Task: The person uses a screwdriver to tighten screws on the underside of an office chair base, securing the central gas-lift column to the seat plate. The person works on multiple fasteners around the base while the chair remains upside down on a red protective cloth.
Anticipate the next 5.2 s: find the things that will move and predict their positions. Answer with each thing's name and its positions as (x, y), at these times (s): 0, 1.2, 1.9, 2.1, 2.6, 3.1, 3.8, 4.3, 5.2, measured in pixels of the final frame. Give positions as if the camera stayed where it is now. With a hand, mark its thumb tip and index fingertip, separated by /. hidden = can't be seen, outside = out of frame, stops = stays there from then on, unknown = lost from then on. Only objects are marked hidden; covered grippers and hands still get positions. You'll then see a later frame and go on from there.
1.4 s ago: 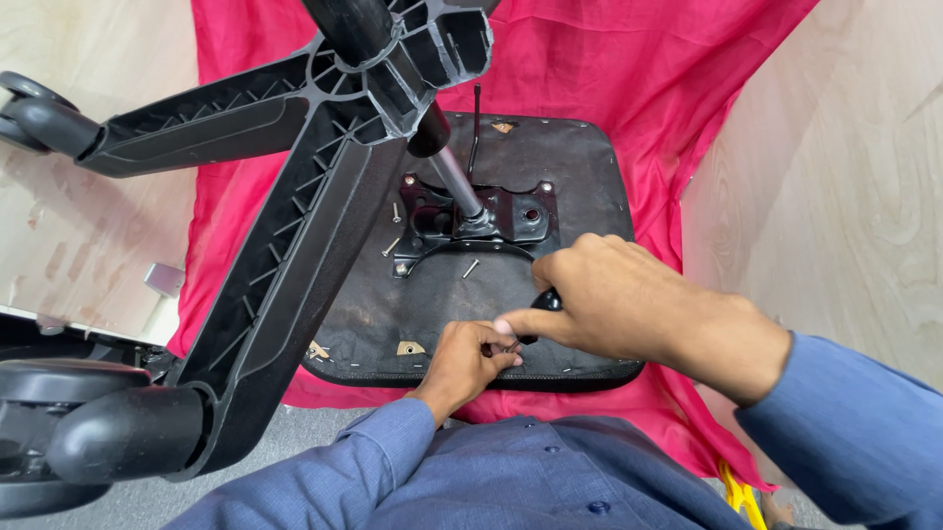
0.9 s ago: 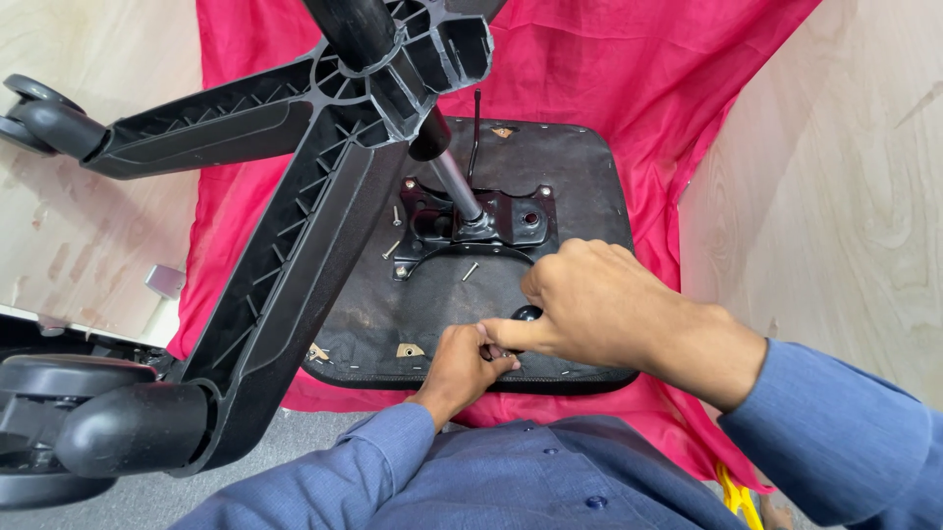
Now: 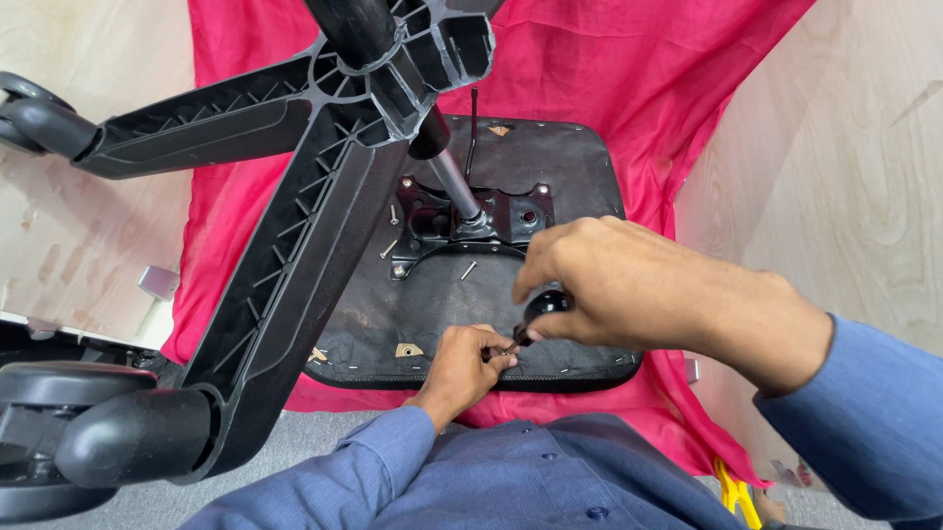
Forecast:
left hand: (515, 362)/(516, 347) (518, 364)/(519, 350) (520, 363)/(521, 351) (520, 368)/(516, 354) (516, 364)/(519, 353) (515, 363)/(519, 351) (507, 364)/(514, 346) (516, 354)/(520, 339) (557, 347)/(538, 306)
right hand: (527, 341)/(513, 300) (511, 314)/(536, 291) (521, 332)/(517, 294) (549, 333)/(544, 298) (560, 336)/(518, 310) (554, 336)/(526, 300) (541, 326)/(550, 288) (557, 326)/(533, 289) (527, 324)/(587, 306)

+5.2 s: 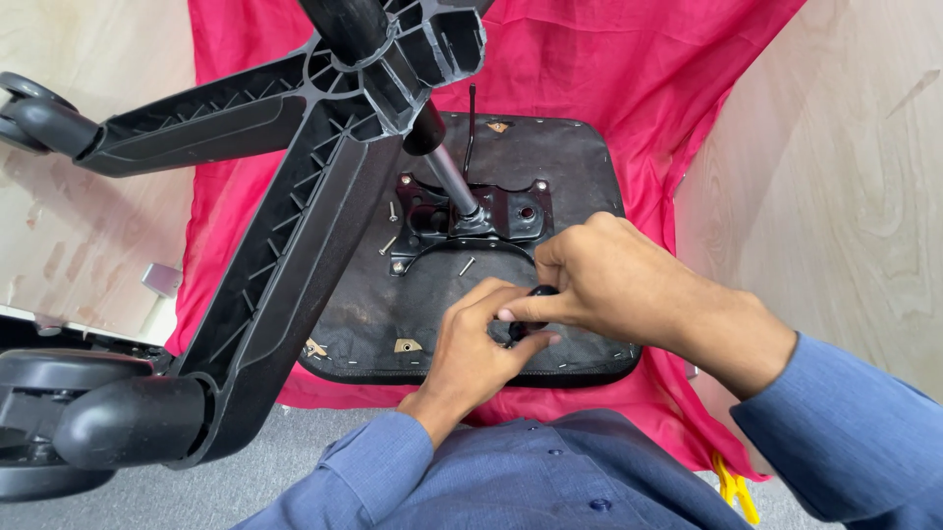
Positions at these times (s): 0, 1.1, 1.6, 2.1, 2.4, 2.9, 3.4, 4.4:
left hand: (550, 338)/(531, 297) (538, 329)/(531, 281) (553, 329)/(538, 278) (551, 328)/(536, 277) (558, 334)/(533, 282) (555, 335)/(528, 271) (549, 338)/(529, 278) (549, 342)/(536, 289)
right hand: (520, 315)/(580, 297) (541, 317)/(544, 275) (524, 314)/(528, 262) (529, 310)/(537, 258) (528, 311)/(557, 286) (519, 315)/(558, 285) (536, 311)/(595, 292) (541, 317)/(567, 289)

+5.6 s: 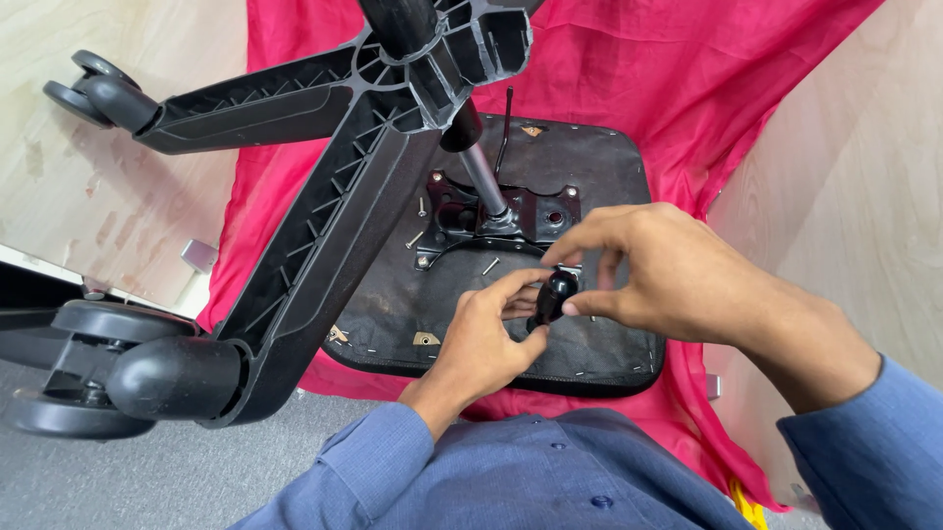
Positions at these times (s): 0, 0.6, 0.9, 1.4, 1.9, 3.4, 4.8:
left hand: (548, 331)/(553, 275) (541, 319)/(547, 271) (564, 340)/(554, 294) (559, 348)/(554, 299) (554, 347)/(555, 294) (543, 344)/(559, 292) (556, 335)/(550, 289)
right hand: (560, 315)/(549, 266) (559, 309)/(546, 255) (545, 302)/(612, 290) (545, 307)/(603, 294) (553, 317)/(597, 296) (553, 333)/(548, 295) (553, 319)/(612, 312)

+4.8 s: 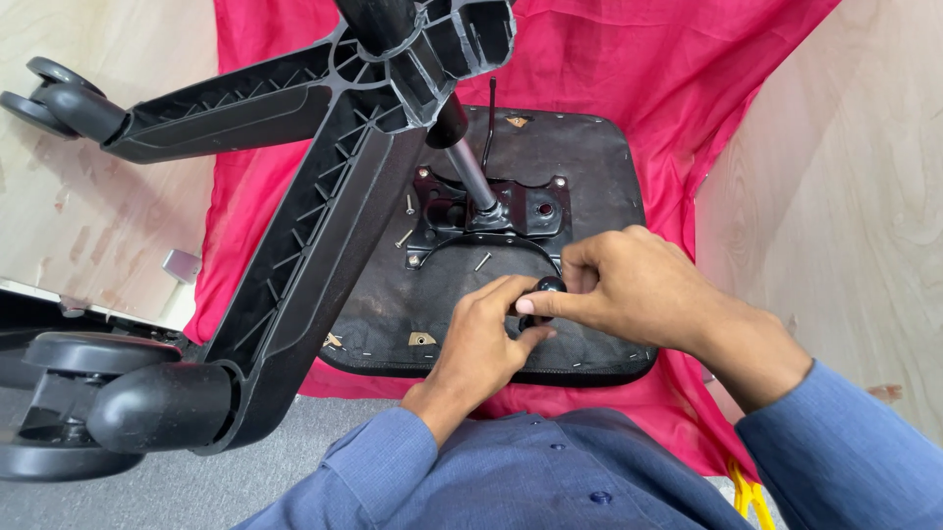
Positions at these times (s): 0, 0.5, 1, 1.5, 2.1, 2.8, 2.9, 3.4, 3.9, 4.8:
black-handled screwdriver: (538, 306) (539, 310) (545, 309) (548, 309) (539, 314) (534, 321) (538, 320) (545, 287) (534, 291) (533, 318)
left hand: (552, 331)/(544, 284) (552, 335)/(544, 291) (552, 334)/(545, 278) (560, 332)/(552, 277) (544, 343)/(540, 316) (519, 347)/(511, 339) (517, 346)/(511, 338) (549, 317)/(540, 289) (539, 319)/(533, 298) (544, 337)/(540, 315)
right hand: (548, 315)/(607, 305) (539, 305)/(600, 295) (549, 306)/(593, 287) (545, 305)/(583, 289) (537, 320)/(591, 297) (518, 307)/(579, 293) (525, 294)/(577, 302) (521, 278)/(533, 269) (522, 312)/(538, 264) (555, 336)/(532, 305)

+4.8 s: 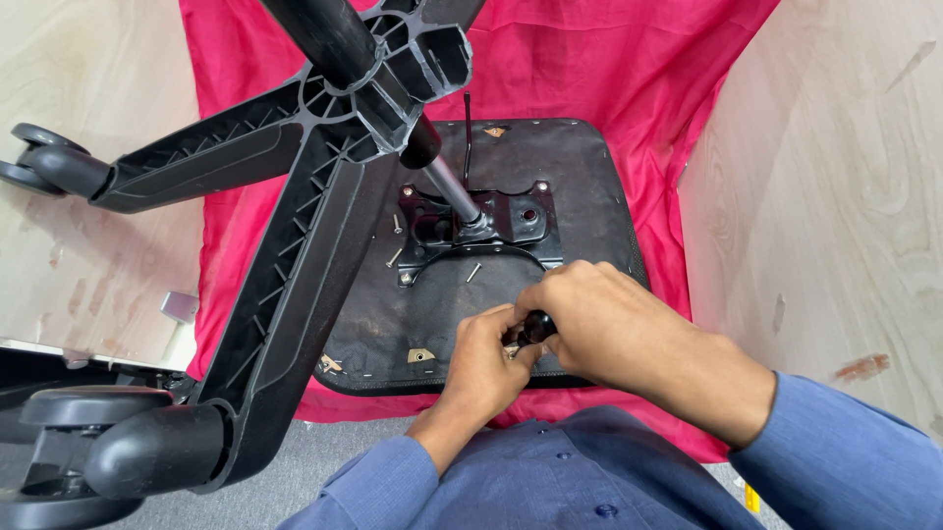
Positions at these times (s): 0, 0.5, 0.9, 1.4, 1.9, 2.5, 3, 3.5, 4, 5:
black-handled screwdriver: (528, 330) (535, 336) (537, 337) (543, 333) (538, 337) (567, 308) (553, 315) (475, 306) (466, 313) (445, 319)
silver screw: (510, 352) (516, 360) (514, 355) (514, 355) (515, 351) (489, 317) (466, 288) (442, 344) (434, 350) (430, 351)
left hand: (540, 348)/(535, 326) (522, 364)/(512, 353) (515, 359)/(511, 352) (509, 358)/(514, 351) (513, 353)/(510, 345) (484, 303)/(476, 290) (463, 290)/(460, 291) (432, 352)/(434, 332) (424, 372)/(417, 341) (429, 362)/(424, 350)
right hand: (550, 347)/(524, 318) (528, 306)/(570, 298) (559, 337)/(549, 316) (554, 320)/(583, 311) (554, 345)/(574, 327) (580, 309)/(597, 302) (564, 332)/(555, 339) (456, 337)/(449, 333) (448, 344)/(446, 344) (436, 349)/(440, 354)

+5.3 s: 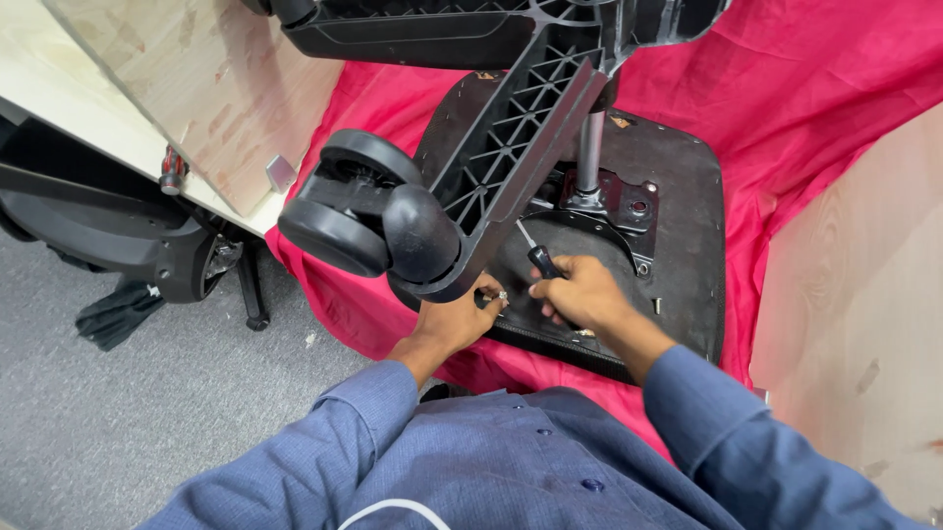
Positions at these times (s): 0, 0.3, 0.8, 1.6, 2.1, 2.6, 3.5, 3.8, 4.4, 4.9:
black-handled screwdriver: (541, 261) (572, 274) (560, 277) (525, 267) (523, 265) (531, 253) (531, 259) stops
left hand: (504, 303)/(498, 293) (507, 300)/(499, 286) (510, 302)/(505, 291) (517, 299)/(505, 282) (508, 290)/(509, 278) (502, 300)/(502, 279) (507, 299)/(506, 281) (507, 298)/(505, 272) (510, 295)/(508, 280) (504, 298)/(504, 280)
right hand: (534, 289)/(532, 284) (592, 294)/(593, 264) (574, 294)/(557, 261) (523, 254)/(574, 240) (521, 241)/(578, 236) (526, 251)/(568, 224) (552, 275)/(525, 234) (522, 253)/(573, 249) (535, 268)/(553, 253) (540, 265)/(551, 244)

